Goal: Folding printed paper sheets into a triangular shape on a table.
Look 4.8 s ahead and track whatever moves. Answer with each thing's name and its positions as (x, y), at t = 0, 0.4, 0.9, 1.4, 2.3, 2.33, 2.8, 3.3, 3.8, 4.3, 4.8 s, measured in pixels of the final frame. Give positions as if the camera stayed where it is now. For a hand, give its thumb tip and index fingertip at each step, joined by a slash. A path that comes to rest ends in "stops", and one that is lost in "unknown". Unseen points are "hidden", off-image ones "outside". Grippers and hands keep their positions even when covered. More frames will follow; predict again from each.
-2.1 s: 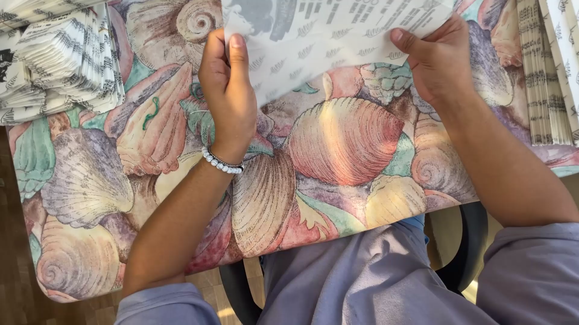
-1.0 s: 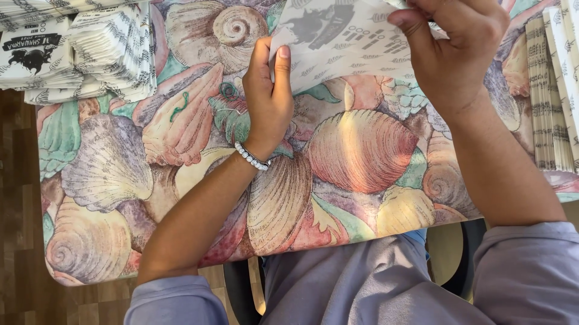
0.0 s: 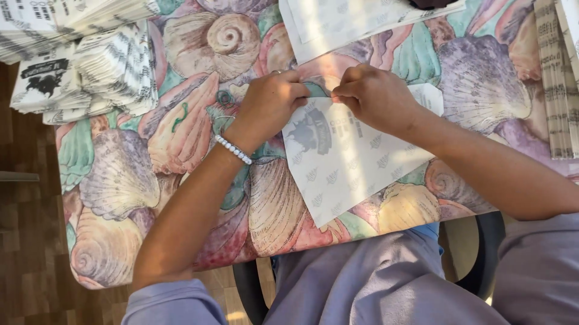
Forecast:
white printed paper sheets: (353, 149) (349, 150) (349, 152) (348, 150) (363, 151) (362, 151) (361, 154) (359, 154) (365, 150) (360, 150) (355, 153)
left hand: (307, 100)/(304, 99) (293, 104)/(293, 102) (292, 107)/(295, 108) (261, 109)/(259, 113) (304, 132)/(314, 101) (303, 132)/(315, 100) (300, 135)/(323, 106) (299, 122)/(332, 99) (321, 134)/(333, 102) (311, 124)/(324, 108) (314, 123)/(325, 106)
right hand: (340, 100)/(336, 97) (349, 99)/(340, 100) (351, 105)/(331, 105) (346, 104)/(326, 108) (408, 93)/(379, 91) (412, 94)/(377, 91) (415, 103)/(361, 98) (410, 106)/(366, 99) (453, 103)/(433, 104) (401, 108)/(400, 106) (357, 114)/(352, 109)

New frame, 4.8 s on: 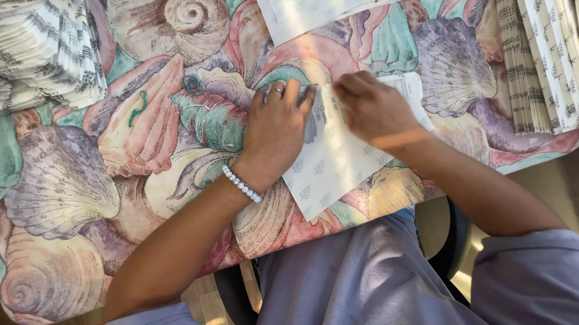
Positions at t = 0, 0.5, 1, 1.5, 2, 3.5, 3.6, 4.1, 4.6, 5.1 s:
white printed paper sheets: (344, 140) (342, 145) (343, 139) (347, 136) (342, 138) (352, 24) (354, 25) (371, 125) (347, 118) (360, 108)
left hand: (301, 110)/(311, 91) (300, 109)/(308, 92) (294, 116)/(302, 90) (296, 115)/(304, 89) (300, 116)/(305, 91) (301, 51)/(300, 23) (305, 53)/(302, 20) (298, 104)/(292, 74) (270, 104)/(271, 99) (275, 106)/(279, 102)
right hand: (342, 100)/(336, 95) (323, 103)/(322, 101) (347, 98)/(350, 97) (397, 87)/(393, 91) (364, 96)/(355, 98) (377, 71)/(376, 62) (379, 66)/(386, 78) (374, 92)/(376, 84) (346, 78)/(339, 62) (332, 173)/(327, 164)

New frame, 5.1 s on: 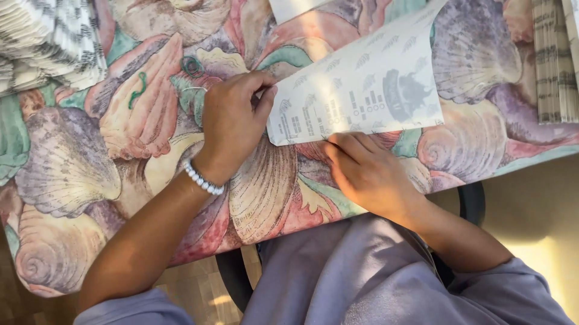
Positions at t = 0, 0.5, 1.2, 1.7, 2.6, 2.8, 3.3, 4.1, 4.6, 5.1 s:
white printed paper sheets: (362, 90) (371, 107) (363, 103) (364, 105) (365, 105) (367, 107) (366, 106) (364, 104) (367, 102) (360, 108)
left hand: (272, 87)/(277, 83) (292, 142)/(292, 139) (293, 141)/(291, 140) (286, 141)/(283, 144) (298, 150)/(311, 134) (298, 147)/(307, 137) (300, 150)/(312, 133) (292, 140)/(302, 137) (287, 141)/(304, 134) (280, 146)/(331, 126)
right hand: (331, 159)/(326, 150) (330, 158)/(326, 152) (333, 136)/(333, 139) (378, 130)/(373, 131) (408, 126)/(399, 128) (410, 126)/(400, 127) (377, 127)/(366, 131) (413, 125)/(403, 128) (323, 120)/(317, 99) (435, 70)/(419, 68)

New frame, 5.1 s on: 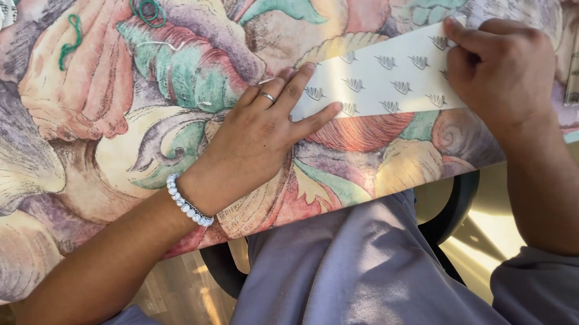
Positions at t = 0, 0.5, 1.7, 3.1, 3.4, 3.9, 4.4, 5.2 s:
white printed paper sheets: (371, 79) (391, 78) (383, 61) (384, 57) (383, 58) (384, 58) (375, 62) (384, 59)
left hand: (273, 126)/(338, 103) (328, 109)/(352, 108) (308, 116)/(373, 98) (310, 105)/(350, 98) (309, 107)/(351, 97) (342, 104)/(355, 89) (344, 111)/(360, 82) (354, 118)/(385, 91)
right hand: (463, 33)/(444, 29) (419, 103)/(405, 106) (428, 89)/(423, 85) (450, 76)/(429, 83) (442, 79)/(428, 82) (436, 82)/(430, 83) (395, 55)/(370, 33) (434, 77)/(418, 92)

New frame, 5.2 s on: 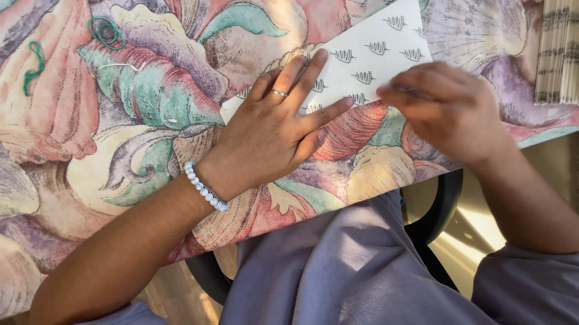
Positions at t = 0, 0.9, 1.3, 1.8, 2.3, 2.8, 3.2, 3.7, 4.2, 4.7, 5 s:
white printed paper sheets: (342, 72) (349, 78) (339, 75) (346, 74) (359, 84) (371, 90) outside outside hidden hidden hidden
left hand: (321, 129)/(349, 102) (293, 110)/(308, 109) (297, 119)/(311, 101) (303, 122)/(313, 96) (280, 102)/(256, 76) (321, 84)/(305, 89) outside outside outside outside outside
right hand: (401, 84)/(385, 100) (411, 87)/(396, 95) (389, 84)/(364, 55) (427, 19)/outside (379, 29)/outside (363, 74)/(374, 73) outside outside outside outside outside

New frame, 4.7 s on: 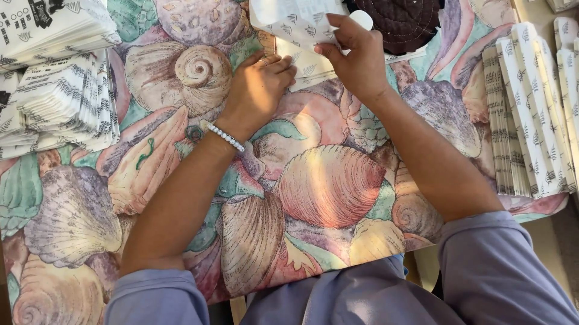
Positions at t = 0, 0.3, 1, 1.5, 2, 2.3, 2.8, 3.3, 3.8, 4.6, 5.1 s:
white printed paper sheets: (294, 20) (296, 29) (295, 25) (300, 45) (260, 82) (266, 179) (275, 208) (328, 232) (342, 198) (311, 178) (310, 196)
left hand: (293, 82)/(295, 69) (288, 65)/(289, 70) (245, 5)/(284, 51) (279, 34)/(276, 21) (198, 103)/(176, 57) (229, 149)/(226, 127) (256, 168)/(248, 137) (303, 190)/(304, 148) (313, 147)/(312, 145) (261, 133)/(266, 127) (268, 147)/(270, 146)
right hand: (317, 45)/(328, 22) (305, 67)/(310, 27) (328, 45)/(327, 12) (326, 40)/(333, 8) (400, 16)/(347, 15) (389, 83)/(317, 92) (383, 145)/(323, 139) (344, 240)/(351, 169) (379, 200)/(382, 135) (397, 141)/(409, 102) (336, 231)/(408, 160)

